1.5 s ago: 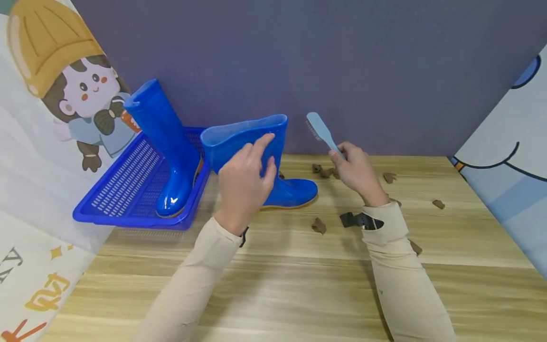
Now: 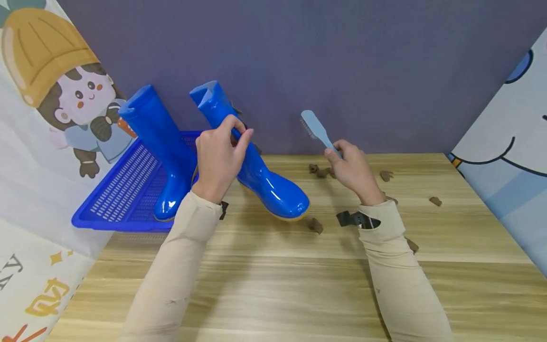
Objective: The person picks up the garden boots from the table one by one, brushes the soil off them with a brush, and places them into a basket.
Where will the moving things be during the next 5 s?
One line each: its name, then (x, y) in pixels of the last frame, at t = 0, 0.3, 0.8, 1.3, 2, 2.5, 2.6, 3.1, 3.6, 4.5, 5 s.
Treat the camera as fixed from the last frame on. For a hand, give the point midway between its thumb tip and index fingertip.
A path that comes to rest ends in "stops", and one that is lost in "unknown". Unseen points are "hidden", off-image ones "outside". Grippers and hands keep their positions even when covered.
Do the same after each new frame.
blue rubber boot with soil patches: (250, 163) (270, 158) (285, 164) (279, 166) (284, 166) (282, 164) (281, 164) (275, 164) stops
light blue brush: (320, 133) (324, 130) (328, 130) (322, 133) (321, 132) (318, 134) (317, 135) (308, 140) (291, 149) (279, 149) (280, 148)
left hand: (249, 131) (263, 128) (278, 141) (254, 135) (269, 146) (262, 142) (260, 140) (247, 135) (243, 131) stops
right hand: (329, 151) (333, 148) (335, 148) (331, 150) (331, 151) (328, 153) (326, 153) (319, 157) (304, 165) (293, 165) (291, 163)

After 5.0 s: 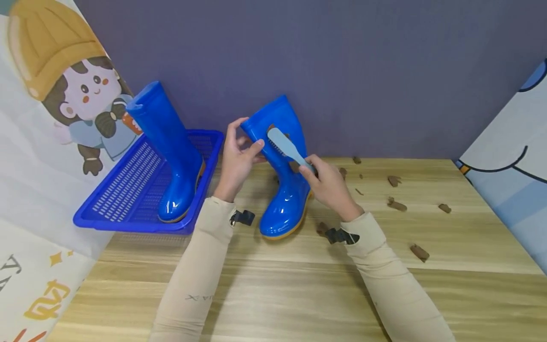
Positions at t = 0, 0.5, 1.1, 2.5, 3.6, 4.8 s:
light blue brush: (291, 150) (299, 147) (301, 139) (298, 137) (298, 144) (292, 148)
right hand: (302, 166) (308, 163) (310, 158) (307, 154) (307, 158) (305, 162)

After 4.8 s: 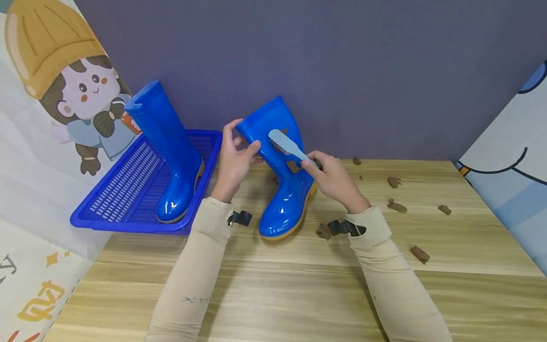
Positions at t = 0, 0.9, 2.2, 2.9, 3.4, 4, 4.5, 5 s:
light blue brush: (292, 148) (321, 141) (285, 156) (291, 154) (293, 153) (297, 151) stops
right hand: (305, 162) (329, 154) (303, 174) (306, 171) (306, 168) (309, 167) (311, 166) (313, 164)

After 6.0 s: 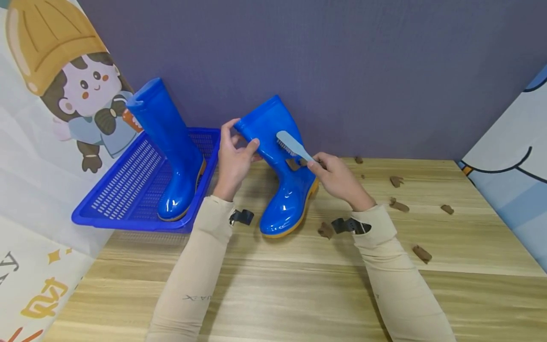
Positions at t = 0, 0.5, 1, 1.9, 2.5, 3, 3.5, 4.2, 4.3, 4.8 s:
light blue brush: (298, 149) (304, 149) (311, 150) (328, 142) (305, 149) (305, 158) (307, 168) (320, 168) stops
right hand: (311, 166) (315, 166) (321, 164) (336, 155) (322, 166) (323, 178) (321, 189) (330, 186) stops

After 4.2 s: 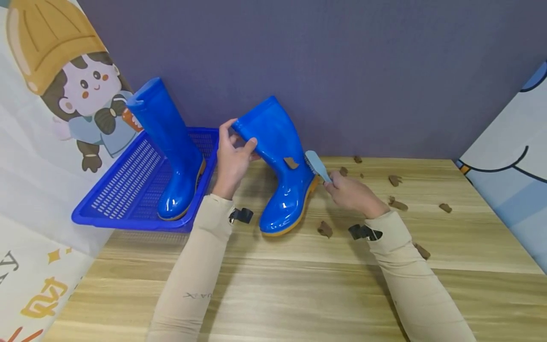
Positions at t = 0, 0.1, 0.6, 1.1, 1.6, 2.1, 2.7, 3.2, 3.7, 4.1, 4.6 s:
light blue brush: (320, 167) (320, 168) (323, 169) (335, 162) (318, 168) (323, 168) (325, 171) (321, 161) (322, 166) (325, 167) (321, 158)
right hand: (329, 185) (330, 184) (333, 185) (345, 181) (331, 185) (334, 186) (336, 188) (334, 181) (333, 184) (336, 184) (332, 177)

